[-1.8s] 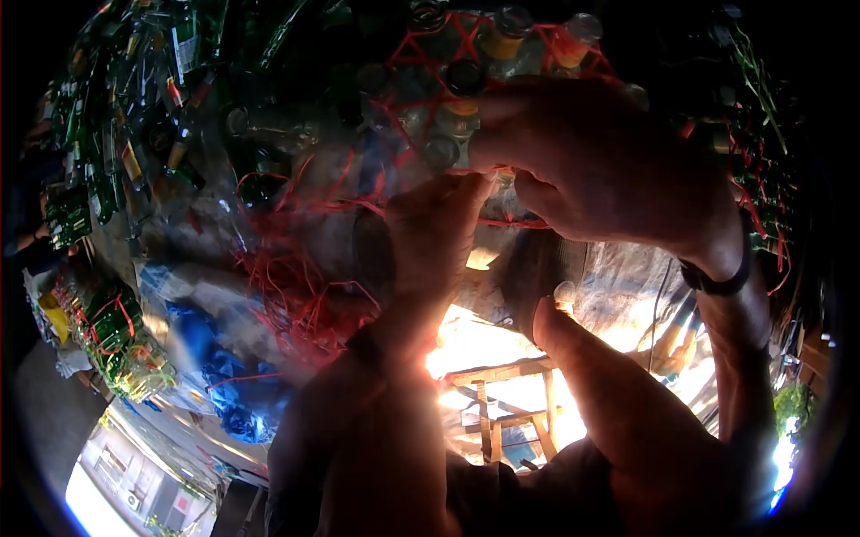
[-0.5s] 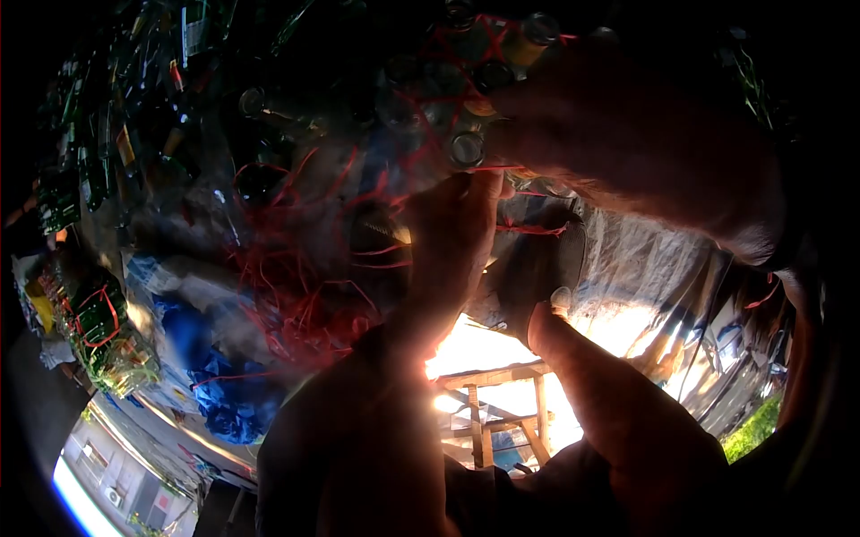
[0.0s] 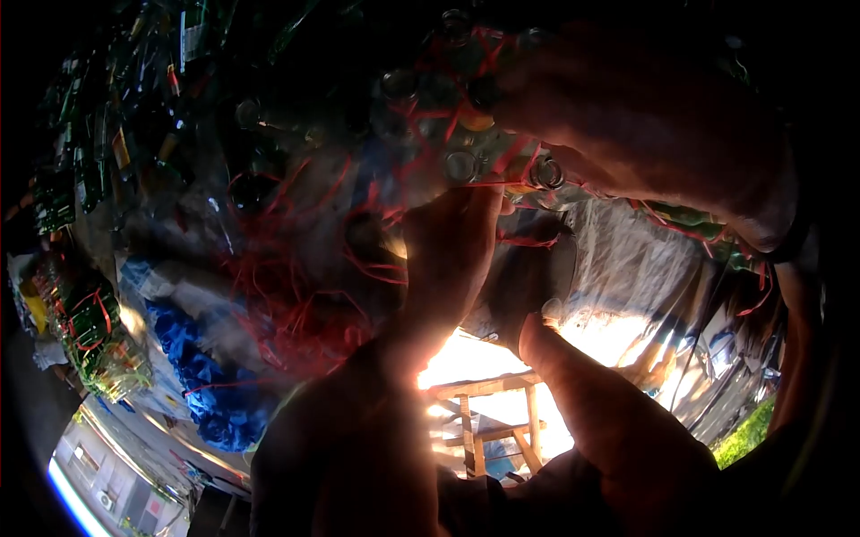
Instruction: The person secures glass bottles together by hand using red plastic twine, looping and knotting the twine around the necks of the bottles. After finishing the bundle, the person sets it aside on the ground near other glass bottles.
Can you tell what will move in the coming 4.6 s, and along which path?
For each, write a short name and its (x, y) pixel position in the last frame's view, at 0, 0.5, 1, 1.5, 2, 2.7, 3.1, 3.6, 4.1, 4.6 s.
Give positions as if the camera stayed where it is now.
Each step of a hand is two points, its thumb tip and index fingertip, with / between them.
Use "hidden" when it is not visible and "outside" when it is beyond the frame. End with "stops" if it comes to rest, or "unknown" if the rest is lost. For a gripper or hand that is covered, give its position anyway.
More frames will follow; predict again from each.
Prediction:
red plastic twine: (508, 161) (517, 140) (501, 129) (496, 130) (496, 141) (492, 157) (481, 171) (475, 183) (471, 190) (464, 216)
left hand: (493, 180)/(497, 202) (497, 185)/(510, 206) (496, 184)/(512, 203) (501, 180)/(513, 207) (503, 181)/(515, 206) (482, 197)/(492, 220) (472, 211)/(477, 228) (462, 220)/(465, 250) (459, 227)/(468, 259) (457, 258)/(464, 268)
right hand: (542, 143)/(521, 109) (542, 100)/(546, 80) (506, 93)/(495, 68) (484, 73)/(512, 64) (475, 65)/(495, 51) (514, 84)/(481, 70) (522, 165)/(496, 69) (512, 171)/(497, 72) (518, 167)/(512, 78) (468, 246)/(474, 238)

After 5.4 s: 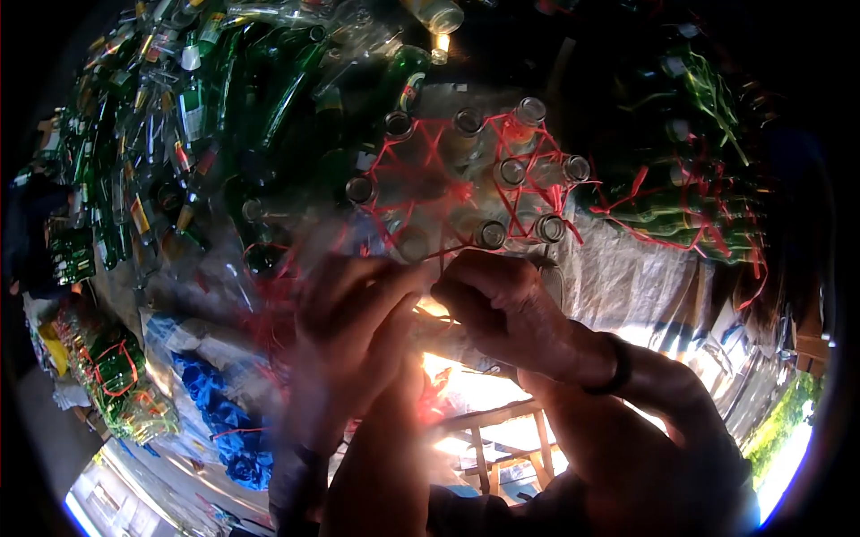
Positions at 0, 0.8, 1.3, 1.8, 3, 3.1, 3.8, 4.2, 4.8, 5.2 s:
red plastic twine: (438, 263) (464, 274) (473, 288) (490, 282) (466, 263) (468, 269) (450, 222) stops
left hand: (402, 293)/(419, 269) (423, 254)/(441, 238) (421, 239)/(442, 225) (423, 234)/(439, 223) (419, 237)/(438, 223) (420, 237)/(439, 224) (436, 232)/(434, 228) (438, 233)/(436, 225) (427, 224)/(435, 208) (426, 227)/(434, 210)
right hand: (445, 296)/(451, 293) (500, 307)/(501, 307) (509, 379)/(533, 371) (531, 402)/(534, 394) (482, 298)/(493, 290) (489, 300)/(497, 292) (467, 203)/(470, 198) (457, 192)/(463, 186) (463, 206)/(466, 185) (464, 207)/(467, 190)

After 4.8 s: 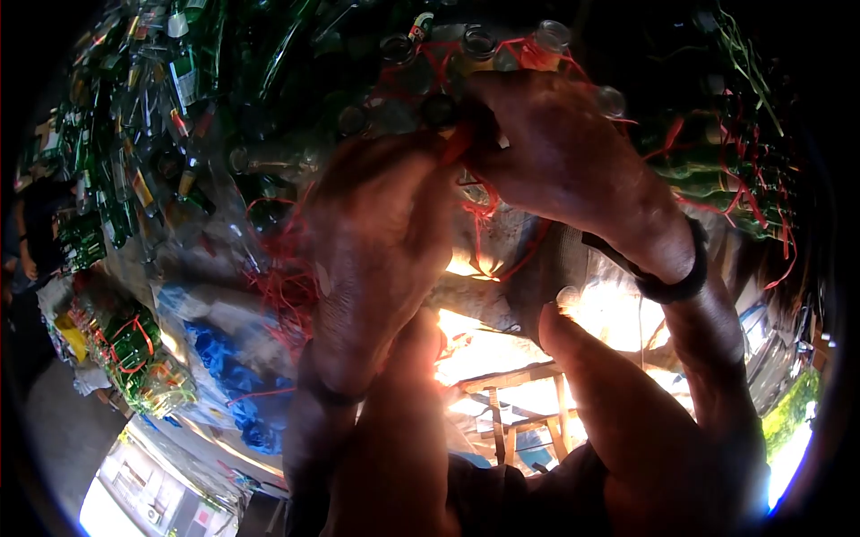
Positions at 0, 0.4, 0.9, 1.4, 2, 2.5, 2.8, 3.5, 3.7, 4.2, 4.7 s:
red plastic twine: (465, 154) (467, 159) (465, 161) (465, 162) (462, 166) (447, 160) (446, 162) (444, 168) stops
left hand: (436, 161)/(445, 141) (435, 164)/(444, 144) (439, 163)/(444, 137) (434, 153)/(431, 145) (419, 150)/(425, 139) (424, 157)/(424, 142) (417, 145)/(423, 130) (421, 138)/(420, 132) (422, 142)/(422, 139) (418, 147)/(422, 146) (418, 148)/(423, 143)
right hand: (478, 140)/(482, 117) (480, 141)/(484, 122) (483, 141)/(477, 121) (471, 142)/(470, 115) (475, 148)/(465, 116) (471, 168)/(456, 149) (469, 172)/(460, 157) (478, 171)/(464, 158) (481, 175)/(466, 164) (477, 169)/(468, 158) (481, 157)/(476, 147)

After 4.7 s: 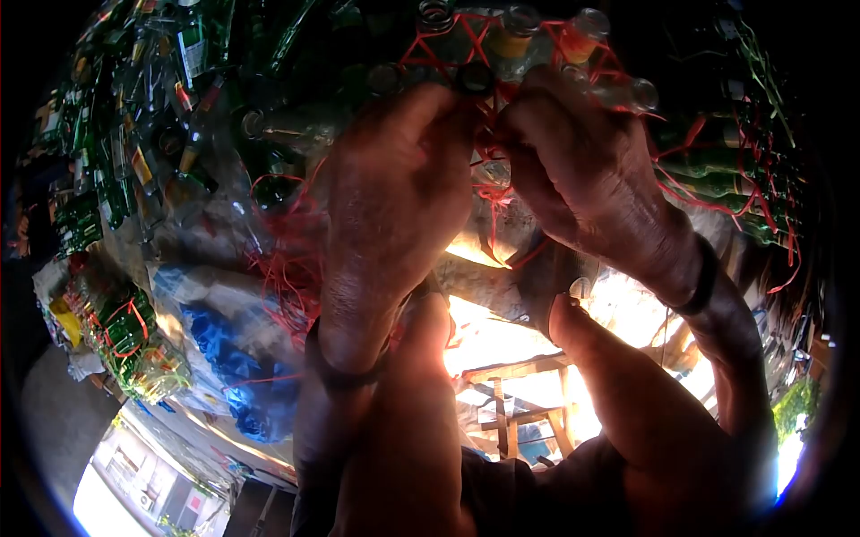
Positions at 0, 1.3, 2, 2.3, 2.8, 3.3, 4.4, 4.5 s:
red plastic twine: (486, 145) (492, 155) (493, 215) (495, 202) (499, 201) (496, 205) (541, 216) (541, 216)
left hand: (455, 121)/(460, 116) (459, 125)/(461, 123) (463, 136)/(467, 124) (457, 159)/(468, 140) (465, 159)/(473, 146) (461, 157)/(472, 146) (321, 452)/(336, 419) outside/(315, 516)
right hand: (521, 135)/(521, 123) (527, 161)/(509, 143) (511, 294)/(510, 286) (505, 296)/(508, 289) (491, 323)/(497, 308) (488, 330)/(491, 309) (655, 361)/(654, 354) (665, 370)/(664, 363)

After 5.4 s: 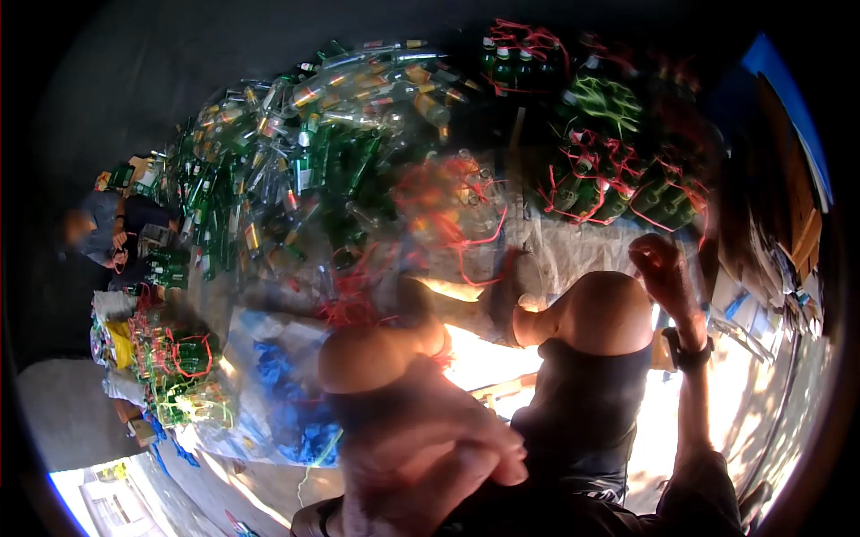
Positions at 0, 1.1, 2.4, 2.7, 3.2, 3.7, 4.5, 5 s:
bundle of clear glass bottles: (446, 204) (444, 205) (448, 207) (448, 204) (452, 203) (452, 207) (458, 198) (463, 171)
red plastic twine: (454, 235) (454, 235) (454, 235) (454, 235) (454, 235) (454, 235) (462, 222) (471, 187)
left hand: (460, 498)/(502, 421) (577, 220)/(573, 220) (577, 240)/(571, 242) (582, 243)/(576, 245) (593, 261)/(584, 263) (591, 246)/(578, 247) (593, 248)/(575, 248) (590, 239)/(569, 240)
right hand: (633, 252)/(633, 247) (441, 197)/(417, 167) (426, 210)/(417, 172) (424, 212)/(420, 181) (422, 208)/(407, 197) (438, 201)/(426, 189) (435, 190)/(421, 174) (449, 160)/(443, 153)

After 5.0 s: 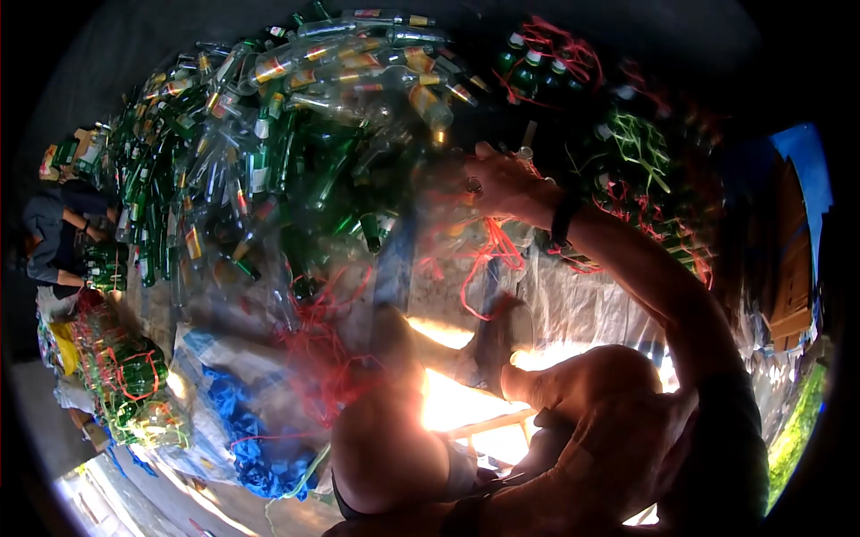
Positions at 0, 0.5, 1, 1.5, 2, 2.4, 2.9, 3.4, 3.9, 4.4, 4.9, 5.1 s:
bundle of clear glass bottles: (477, 208) (505, 153) (517, 132) (515, 124) (504, 121) (505, 123) (516, 127) stops
red plastic twine: (497, 246) (530, 178) (542, 150) (542, 138) (530, 133) (536, 139) (527, 166) (524, 177) (611, 153) stops
left hand: (678, 425)/(655, 415) (679, 392)/(660, 392) (667, 379)/(657, 377) (651, 374)/(647, 374) (591, 312)/(586, 306) (575, 316)/(570, 307) (602, 366)/(599, 354) (618, 399)/(621, 387) (643, 429)/(648, 424) (672, 425)/(664, 422) (665, 409)/(658, 413) (661, 411)/(653, 416)
right hand: (471, 201)/(461, 186) (520, 134)/(509, 115) (537, 109)/(527, 88) (530, 98)/(532, 84) (509, 98)/(517, 86) (518, 102)/(514, 84) (531, 131)/(527, 122) (515, 246)/(513, 243) (640, 160)/(636, 144) (644, 356)/(640, 343) (671, 436)/(667, 396) (649, 454)/(653, 395)

